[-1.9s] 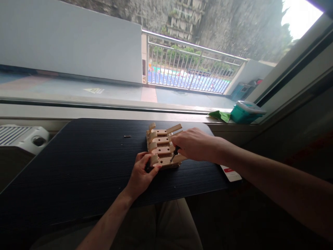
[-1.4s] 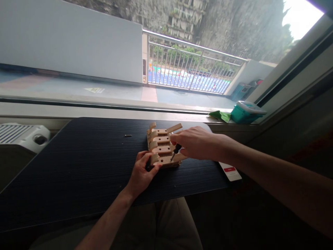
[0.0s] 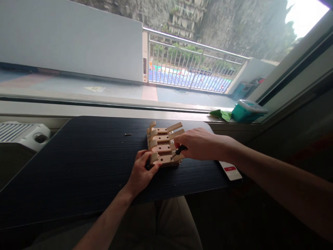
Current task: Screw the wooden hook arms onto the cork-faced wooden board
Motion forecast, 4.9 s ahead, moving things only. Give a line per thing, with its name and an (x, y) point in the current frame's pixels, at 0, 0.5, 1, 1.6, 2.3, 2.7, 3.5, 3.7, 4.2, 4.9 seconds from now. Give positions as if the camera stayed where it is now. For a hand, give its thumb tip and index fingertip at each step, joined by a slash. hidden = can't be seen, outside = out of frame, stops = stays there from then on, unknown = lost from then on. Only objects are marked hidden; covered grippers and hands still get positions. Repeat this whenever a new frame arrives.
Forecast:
right hand: (184, 151)/(180, 149) (179, 150)/(182, 150) (181, 150)/(186, 153) (182, 150)/(182, 150) (181, 148)/(180, 150) (180, 152)/(179, 146) (179, 149)/(178, 150) (174, 148)/(176, 149) (179, 149)/(178, 148) (181, 154)/(178, 150)

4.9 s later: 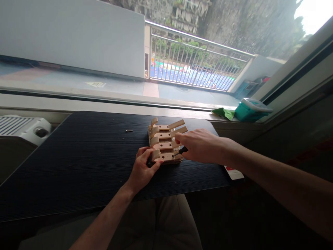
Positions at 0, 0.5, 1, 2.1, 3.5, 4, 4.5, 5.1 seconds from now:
black-handled screwdriver: (182, 151) (175, 153) (175, 152) (176, 154) (176, 154) (181, 157) (177, 155) (179, 154)
right hand: (184, 153)/(180, 147) (177, 146)/(184, 151) (178, 151)/(180, 154) (179, 152)/(183, 152) (180, 150)/(183, 153) (189, 155)/(184, 156) (179, 150)/(184, 151) (186, 152)/(184, 154)

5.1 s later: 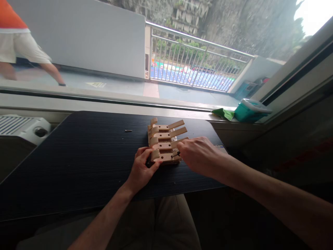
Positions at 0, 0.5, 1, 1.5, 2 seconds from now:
black-handled screwdriver: (178, 153) (176, 154) (177, 153) (176, 151) (198, 144)
right hand: (185, 152)/(183, 154) (182, 154)/(179, 155) (180, 147)/(186, 150) (180, 150)/(181, 151) (198, 148)/(198, 146)

